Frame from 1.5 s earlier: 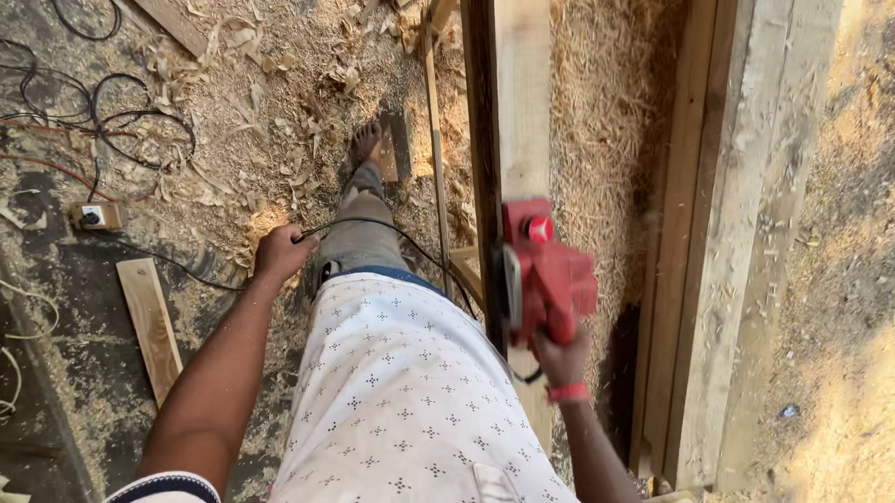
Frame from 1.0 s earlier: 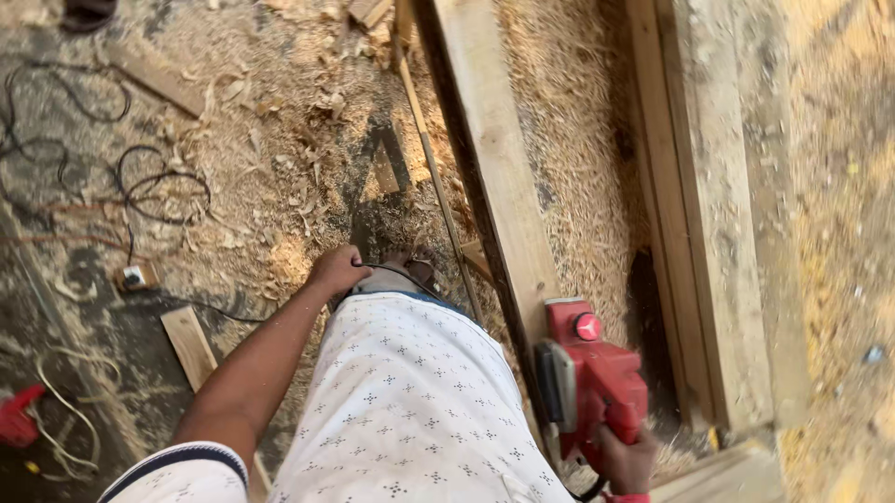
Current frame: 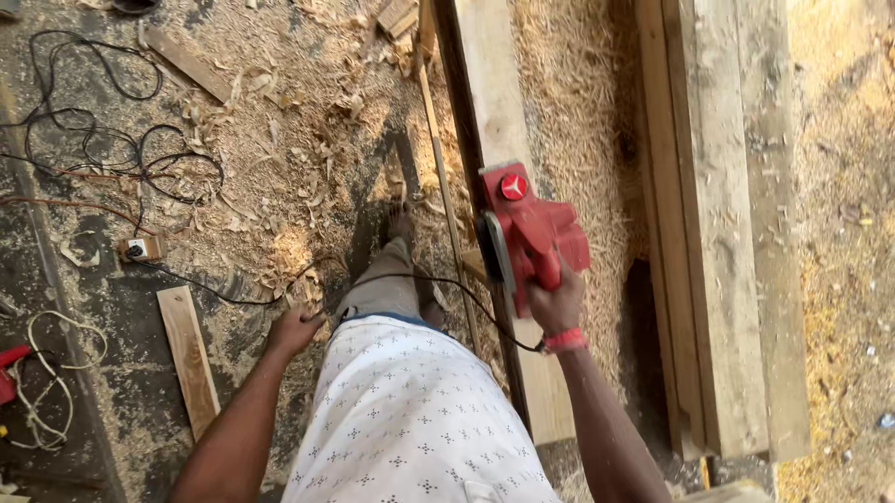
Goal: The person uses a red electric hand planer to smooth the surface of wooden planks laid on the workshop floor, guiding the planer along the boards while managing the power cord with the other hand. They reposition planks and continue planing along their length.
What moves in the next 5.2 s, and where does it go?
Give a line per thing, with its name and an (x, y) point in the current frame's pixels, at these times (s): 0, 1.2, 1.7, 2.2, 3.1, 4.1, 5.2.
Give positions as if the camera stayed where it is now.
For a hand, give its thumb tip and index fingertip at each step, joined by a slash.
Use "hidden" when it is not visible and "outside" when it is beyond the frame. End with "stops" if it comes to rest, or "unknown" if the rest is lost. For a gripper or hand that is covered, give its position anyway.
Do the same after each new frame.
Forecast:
red electric hand planer: (531, 238) (561, 134) (595, 289) stops
long pale wooden plank: (494, 84) (494, 84) (494, 84) (483, 159) (488, 164) (481, 108) (446, 145)
black power cord: (427, 278) (424, 256) (446, 332) (439, 499) (455, 474) (472, 435) (492, 407)
left hand: (329, 314)/(311, 325) (279, 279)/(271, 287) (285, 291)/(308, 308) (362, 465)/(374, 405) (368, 424)/(384, 386) (423, 403)/(428, 365) (493, 279)/(454, 247)
right hand: (535, 279)/(536, 260) (573, 135)/(571, 119) (604, 325)/(621, 317) (492, 336)/(553, 309) (508, 374)/(510, 324) (493, 348)/(537, 324) (564, 419)/(577, 421)

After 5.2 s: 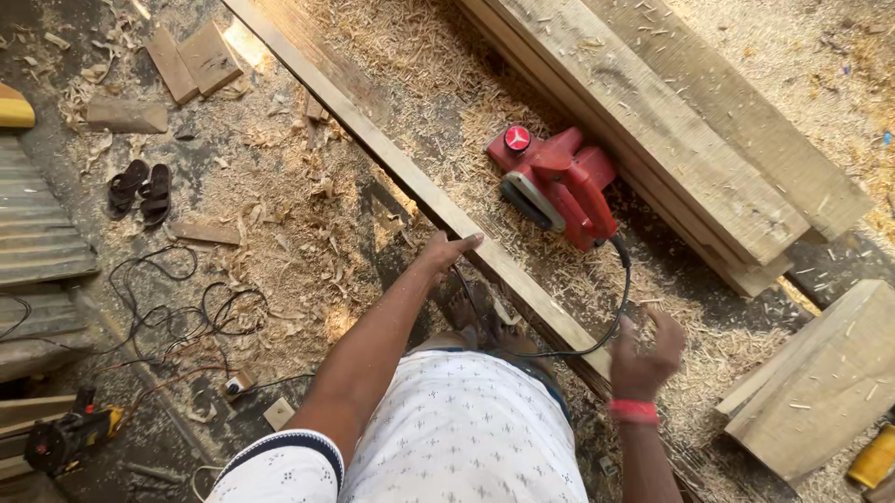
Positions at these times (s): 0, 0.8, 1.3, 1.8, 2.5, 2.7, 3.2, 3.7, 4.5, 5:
red electric hand planer: (555, 184) (555, 184) (555, 184) (555, 184) (555, 184) (555, 184) (568, 189) (650, 357) (486, 187) (631, 330)
long pale wooden plank: (392, 161) (408, 179) (421, 193) (403, 167) (389, 131) (383, 131) (434, 168) stops
black power cord: (559, 354) (542, 345) (526, 350) (558, 345) (544, 315) (553, 337) (513, 356) (573, 444) (491, 379) (556, 421)
left hand: (482, 238)/(444, 235) (471, 227)/(429, 227) (473, 220)/(438, 225) (495, 221)/(431, 228) (491, 197)/(412, 194) (496, 205)/(417, 199) (417, 401)/(387, 426) (455, 459)/(429, 478) (426, 488)/outside (457, 458)/(453, 484)
right hand: (620, 321)/(636, 317) (588, 373)/(606, 345) (586, 372)/(598, 342) (596, 356)/(599, 348) (569, 338)/(573, 282) (596, 253)/(620, 229) (585, 225)/(592, 220) (667, 393)/(660, 376) (491, 200)/(505, 210) (657, 369)/(650, 358)

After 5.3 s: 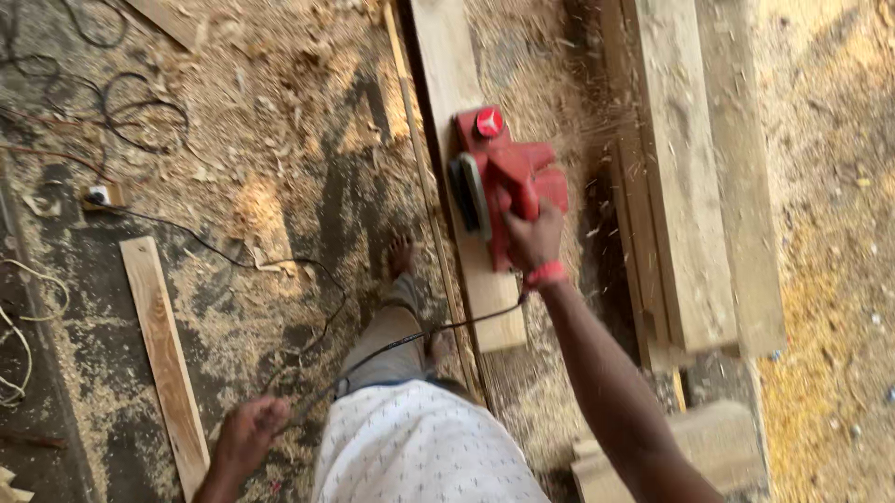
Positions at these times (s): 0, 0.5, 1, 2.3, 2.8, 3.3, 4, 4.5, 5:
red electric hand planer: (506, 184) outside (536, 328) outside (540, 56) stops
long pale wooden plank: (450, 77) (450, 77) (450, 77) (450, 77) (450, 77) (448, 82) (417, 99) (420, 85) (418, 90)
black power cord: (406, 340) (386, 218) (386, 358) (378, 141) (454, 70) (456, 87) (434, 95) (425, 131) (427, 146)
left hand: (276, 407)/(283, 415) (301, 370)/(293, 376) (305, 373)/(301, 374) (262, 249)/(260, 258) (404, 111)/(406, 144) (498, 170)/(434, 153) (459, 191)/(430, 174) (453, 256)/(436, 246) (420, 277)/(407, 274)
right hand: (503, 203)/(511, 208) outside (531, 363)/(529, 358) outside (523, 222)/(554, 217) (480, 344)/(526, 327) (492, 379)/(517, 370) (493, 373)/(511, 362) (493, 368)/(511, 355)

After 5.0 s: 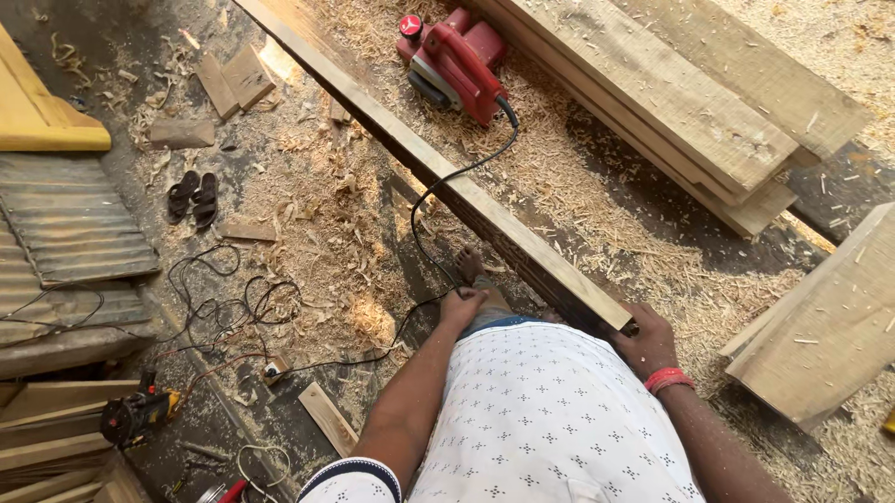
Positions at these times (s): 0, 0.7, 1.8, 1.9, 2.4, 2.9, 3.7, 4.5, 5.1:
red electric hand planer: (454, 66) (454, 66) (453, 64) (452, 63) (574, 241) (649, 310) (525, 195) (532, 193) (351, 27)
long pale wooden plank: (417, 156) (415, 153) (446, 158) stops
black power cord: (434, 187) (422, 177) (437, 206) (442, 224) (523, 331) (551, 367) (493, 320) (495, 316) (415, 232)
left hand: (493, 288)/(485, 293) (476, 244)/(466, 250) (413, 292)/(416, 301) (405, 319)/(409, 321) (438, 371)/(435, 366) (477, 398)/(473, 394) (435, 397)/(444, 397) (439, 385)/(446, 389) (390, 358)/(400, 358)
right hand: (604, 328)/(615, 307) (601, 323)/(616, 320) (468, 86)/(477, 79) (459, 72)/(472, 79) (596, 238)/(593, 254) (682, 323)/(672, 339) (551, 186)/(562, 222) (555, 187)/(561, 214) outside/(373, 27)

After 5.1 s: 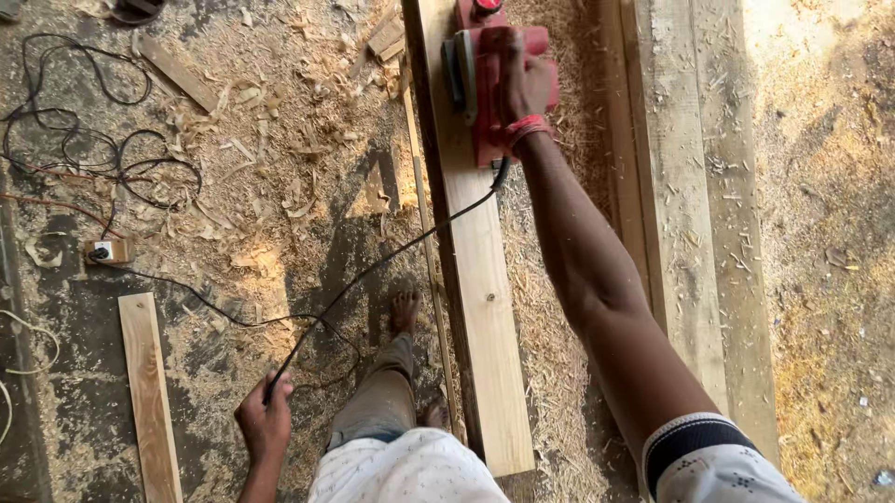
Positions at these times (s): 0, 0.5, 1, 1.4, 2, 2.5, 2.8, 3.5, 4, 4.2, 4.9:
red electric hand planer: (501, 77) (561, 229) (561, 229) (561, 229) (561, 229) (561, 229) (561, 229) (561, 229) (559, 232) (539, 237) (486, 62)
long pale wooden plank: (475, 238) (475, 238) (478, 231) (455, 252) (452, 242) (454, 222) (455, 216) (454, 203) (460, 216) stops
black power cord: (385, 260) (468, 226) (484, 204) (469, 228) (461, 251) (463, 267) (468, 251) (488, 225) (429, 291) (398, 305) (370, 196)
left hand: (277, 378)/(286, 377) (414, 254)/(414, 276) (515, 288)/(446, 258) (478, 321)/(443, 291) (447, 369)/(441, 351) (404, 332)/(391, 345) (417, 319)/(408, 329) (425, 234)/(420, 241) (303, 244)/(301, 240) (276, 256)/(271, 263) (263, 217)/(254, 231)
right hand: (531, 41)/(515, 88) (569, 310)/(588, 314) (486, 454)/(533, 444) (483, 482)/(507, 475) (493, 491)/(512, 478) (497, 473)/(516, 466) (503, 469)/(520, 461) (514, 409)/(520, 446) (551, 274)/(559, 265) (541, 278)/(543, 271) (481, 96)/(490, 86)

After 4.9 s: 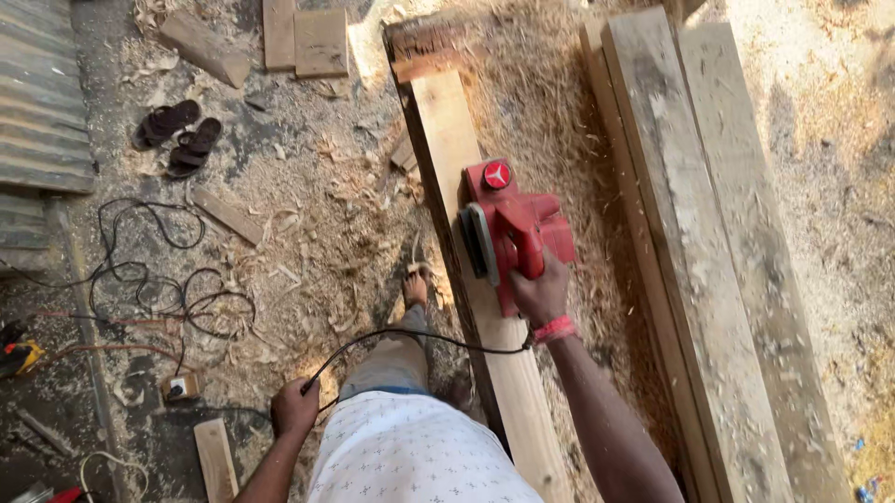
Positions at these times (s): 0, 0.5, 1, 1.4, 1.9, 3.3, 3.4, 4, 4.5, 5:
red electric hand planer: (513, 235) (462, 40) (535, 341) (507, 219) (549, 182) (548, 193) (548, 193) (548, 193) (551, 189) (576, 444)
long pale wooden plank: (503, 342) (503, 342) (503, 342) (503, 342) (503, 342) (502, 394) (505, 391) (516, 356) stops
black power cord: (413, 333) (371, 234) (402, 346) (419, 280) (476, 219) (490, 185) (490, 182) (464, 237) (467, 284) (448, 471)
left hand: (318, 376)/(312, 388) (291, 320)/(286, 333) (353, 325)/(343, 326) (332, 283)/(330, 305) (392, 159)/(374, 162) (453, 198)/(415, 177) (456, 202)/(413, 182) (379, 281)/(371, 289) (360, 349)/(356, 342) (349, 441)/(337, 447)
right hand: (511, 262)/(519, 249) (456, 76)/(470, 54) (524, 389)/(534, 364) (519, 267)/(527, 239) (542, 232)/(553, 210) (502, 458)/(540, 434) (506, 453)/(551, 435) (508, 381)/(541, 337) (547, 207)/(552, 196) (582, 460)/(582, 461)

